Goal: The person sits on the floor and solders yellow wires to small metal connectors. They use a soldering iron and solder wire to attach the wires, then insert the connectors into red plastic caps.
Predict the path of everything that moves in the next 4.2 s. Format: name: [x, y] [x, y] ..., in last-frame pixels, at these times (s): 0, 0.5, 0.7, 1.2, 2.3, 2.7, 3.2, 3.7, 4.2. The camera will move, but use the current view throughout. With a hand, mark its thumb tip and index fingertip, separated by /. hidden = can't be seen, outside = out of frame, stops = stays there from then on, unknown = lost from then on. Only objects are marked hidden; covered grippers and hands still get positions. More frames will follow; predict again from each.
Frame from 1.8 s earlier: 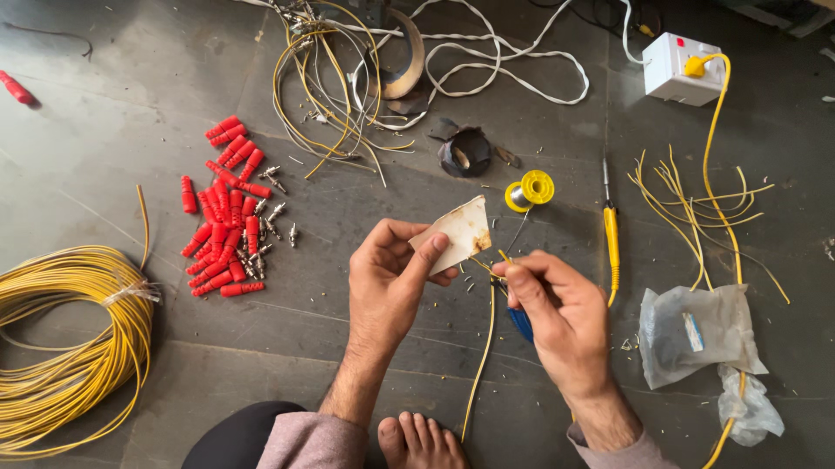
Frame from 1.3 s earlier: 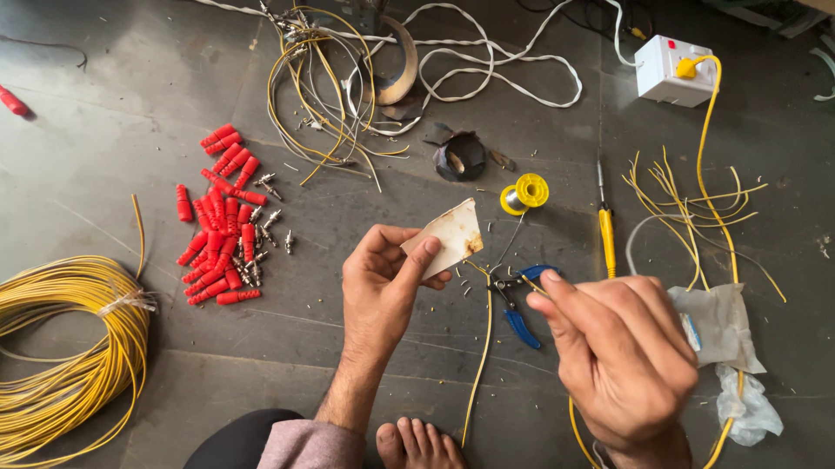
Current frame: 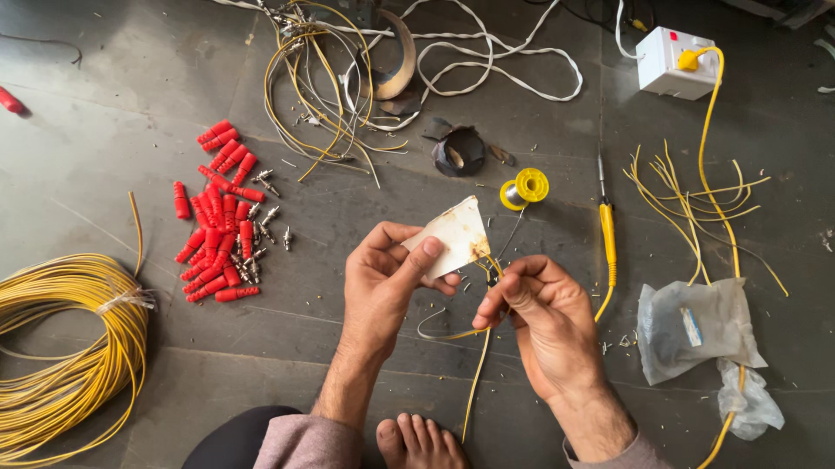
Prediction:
flux-stained paper scrap: [453, 236] [456, 240] [457, 240] [453, 239] [402, 221] [406, 222] [408, 221] [411, 219] [444, 234]
short yellow and grey wire: [478, 330] [478, 329] [478, 330] [478, 337] [725, 220] stops
short yellow and grey wire: [484, 352] [484, 352] [484, 352] [484, 352] [484, 352] [484, 352] [484, 298] [490, 338] [508, 318]
left hand: [431, 240]/[433, 238] [435, 243]/[434, 240] [435, 244]/[436, 241] [433, 243]/[434, 240] [383, 228]/[381, 226] [390, 228]/[388, 226] [390, 227]/[388, 226] [392, 225]/[391, 223] [423, 236]/[421, 234]
right hand: [514, 279]/[506, 277] [512, 275]/[501, 272] [511, 274]/[502, 272] [512, 280]/[503, 280] [508, 281]/[515, 276] [476, 299]/[491, 289] [479, 293]/[484, 299] [492, 310]/[492, 281] [522, 275]/[510, 261]

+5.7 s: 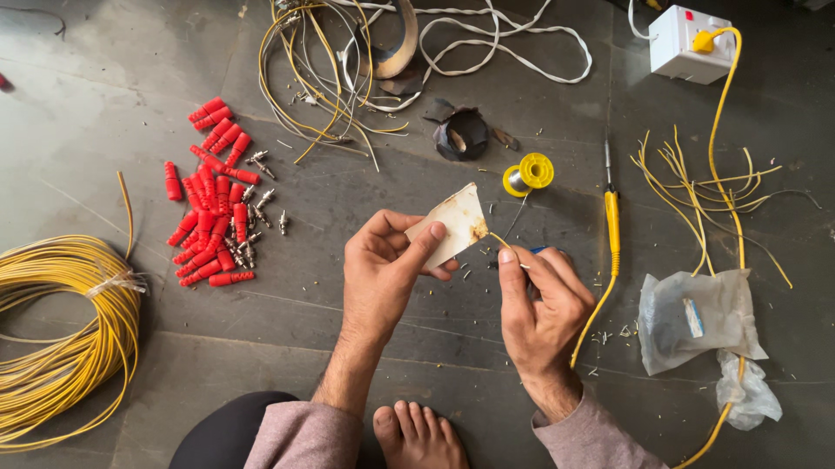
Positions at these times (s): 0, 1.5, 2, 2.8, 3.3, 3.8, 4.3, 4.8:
flux-stained paper scrap: [453, 224] [452, 220] [464, 247] [464, 249] [465, 238] [468, 240] [469, 240] [475, 243]
short yellow and grey wire: [514, 258] [506, 292] [482, 297] [489, 293] [471, 306] [475, 297] [485, 292] [487, 291]
left hand: [436, 227]/[432, 228] [432, 221]/[430, 223] [445, 242]/[448, 247] [448, 246]/[448, 247] [447, 237]/[443, 235] [451, 237]/[447, 236] [452, 237]/[446, 235] [458, 241]/[455, 235]
right hand: [509, 251]/[509, 246] [505, 292]/[475, 282] [483, 298]/[487, 315] [492, 285]/[516, 300] [475, 298]/[497, 326] [481, 289]/[499, 319] [488, 283]/[510, 303] [489, 282]/[509, 307]

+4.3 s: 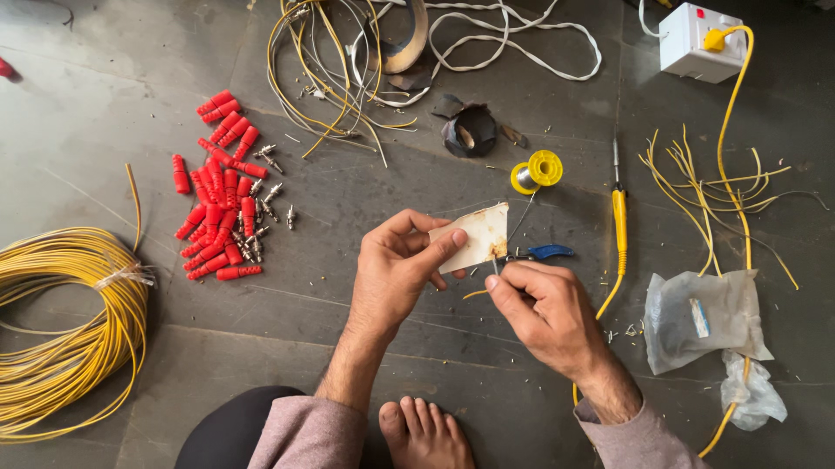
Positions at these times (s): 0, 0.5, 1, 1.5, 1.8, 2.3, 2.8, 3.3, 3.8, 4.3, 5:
flux-stained paper scrap: [475, 237] [481, 240] [481, 242] [481, 243] [483, 244] [481, 245] [480, 244] [478, 244] [450, 225] [494, 277] [663, 214]
short yellow and grey wire: [491, 289] [492, 289] [489, 293] [491, 295] [490, 295] [488, 296] [489, 295] [494, 290] [832, 203] [814, 272] [795, 345]
left hand: [458, 234]/[452, 232] [464, 238]/[461, 233] [463, 238]/[458, 233] [465, 240]/[460, 236] [467, 241]/[462, 237] [467, 243]/[460, 239] [467, 241]/[460, 237] [465, 242]/[459, 237] [434, 226]/[428, 221] [483, 275]/[478, 284] [642, 284]/[637, 282]
right hand: [494, 280]/[515, 301] [495, 279]/[515, 305] [492, 284]/[511, 303] [493, 283]/[515, 302] [491, 283]/[513, 302] [490, 286]/[512, 302] [492, 288]/[511, 304] [499, 290]/[515, 305] [431, 357]/[445, 354] [663, 271]/[669, 272] [815, 308]/[771, 302]

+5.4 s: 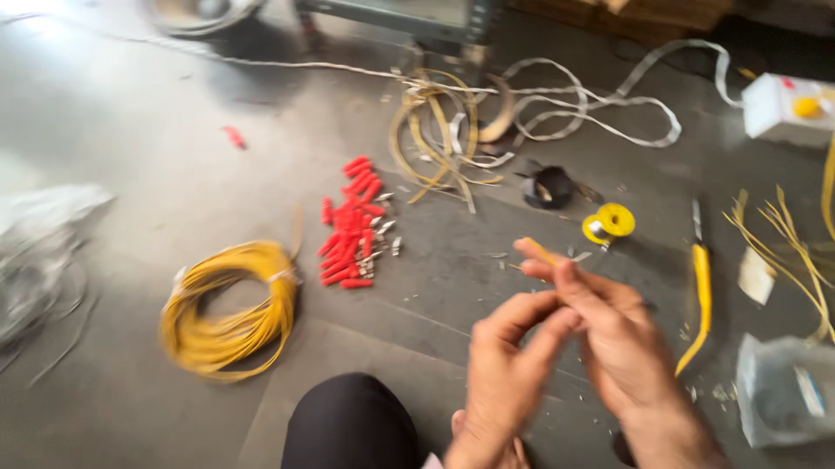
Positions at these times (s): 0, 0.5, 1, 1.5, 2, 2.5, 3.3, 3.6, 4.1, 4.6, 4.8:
short yellow and grey wire: [555, 263] [350, 313] [377, 299] [501, 296] [504, 299] [507, 304] [470, 276] [429, 266] [448, 276] [453, 287] [459, 287]
small metal connector: hidden hidden hidden [551, 288] [553, 313] [554, 316] [570, 316] [559, 324] [521, 332] [605, 316] [606, 326]
blue-handled wire cutters: [611, 305] [611, 305] [611, 305] [611, 305] [611, 305] [611, 305] [611, 305] [611, 305] [611, 305] [611, 305] [611, 337]
left hand: [569, 318]/[569, 296] [337, 257]/[334, 242] [376, 255]/[381, 246] [518, 275]/[526, 280] [525, 308]/[536, 299] [533, 321]/[538, 308] [486, 281]/[489, 248] [436, 269]/[466, 262] [457, 275]/[467, 263] [462, 287]/[463, 288] [468, 286]/[469, 288]
right hand: [572, 270]/[535, 272] [459, 302]/[455, 289] [435, 279]/[432, 271] [564, 295]/[554, 285] [567, 331]/[565, 306] [564, 334]/[569, 312] [584, 325]/[582, 307] [573, 335]/[571, 316] [538, 335]/[530, 322] [610, 318]/[609, 308] [621, 330]/[620, 324]

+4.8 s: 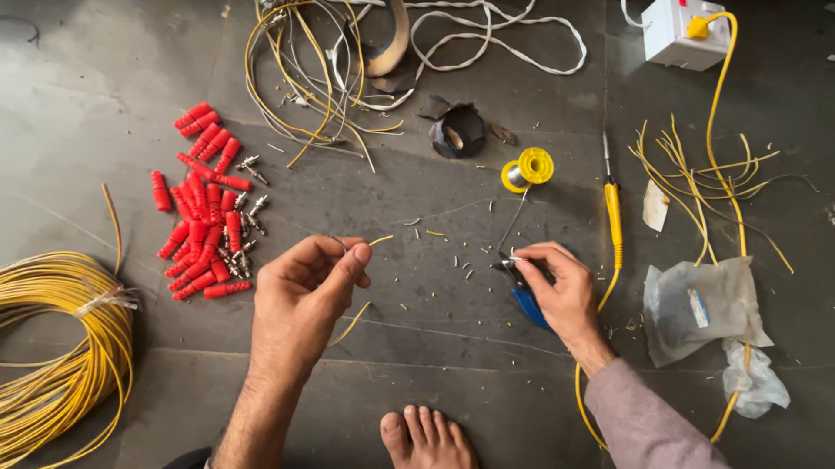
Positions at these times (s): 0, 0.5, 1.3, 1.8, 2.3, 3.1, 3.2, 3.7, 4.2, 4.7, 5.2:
short yellow and grey wire: [352, 254] [382, 271] [383, 280] [380, 329] [381, 335] [381, 335] [381, 335] [381, 333] [381, 332] [359, 336] [349, 326]
small metal connector: [509, 262] [491, 283] [452, 278] [446, 282] [444, 285] [447, 287] [447, 287] [445, 287] [440, 284] [415, 278] [400, 270]
blue-handled wire cutters: [521, 284] [555, 274] stops
left hand: [363, 252]/[365, 253] [392, 269]/[395, 273] [412, 279]/[418, 277] [413, 287]/[416, 297] [413, 284]/[411, 292] [416, 284]/[413, 292] [416, 284]/[413, 292] [414, 283]/[412, 291] [409, 281]/[406, 291] [385, 275]/[383, 285] [374, 269]/[376, 278]
right hand: [523, 264]/[521, 258] [516, 292]/[511, 277] [478, 279]/[468, 266] [475, 283]/[465, 269] [477, 284]/[469, 267] [479, 287]/[469, 270] [479, 286]/[468, 270] [477, 287]/[467, 272] [490, 279]/[471, 272] [638, 251]/[604, 255] [614, 223]/[592, 207]

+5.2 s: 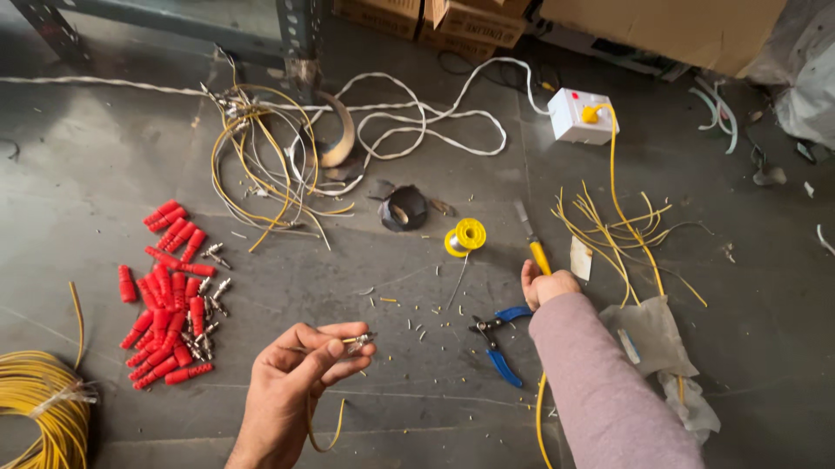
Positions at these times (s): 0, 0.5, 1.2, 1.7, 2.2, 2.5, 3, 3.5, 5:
short yellow and grey wire: [311, 404] [314, 400] [315, 404] [315, 378] [373, 336] [353, 328] [351, 338] [248, 314] [346, 342]
small metal connector: [359, 341] [363, 333] [368, 332] [360, 292] [413, 246] [385, 257] [388, 261] [268, 231] [373, 262]
yellow soldering iron: [539, 255] [611, 276] [577, 289] [533, 326] [532, 326] [522, 342] [513, 344] [528, 342] [504, 338]
left hand: [334, 343]/[336, 352] [338, 336]/[338, 346] [340, 334]/[341, 344] [334, 291]/[334, 301] [386, 250]/[387, 259] [364, 257]/[371, 263] [361, 259]/[368, 266] [252, 245]/[258, 244] [350, 263]/[353, 269]
right hand: [559, 276]/[538, 262] [648, 273]/[623, 270] [640, 292]/[627, 285] [597, 298]/[598, 298] [587, 324]/[588, 317] [576, 340]/[580, 333] [562, 343]/[569, 334] [563, 349]/[570, 338] [557, 344]/[564, 332]

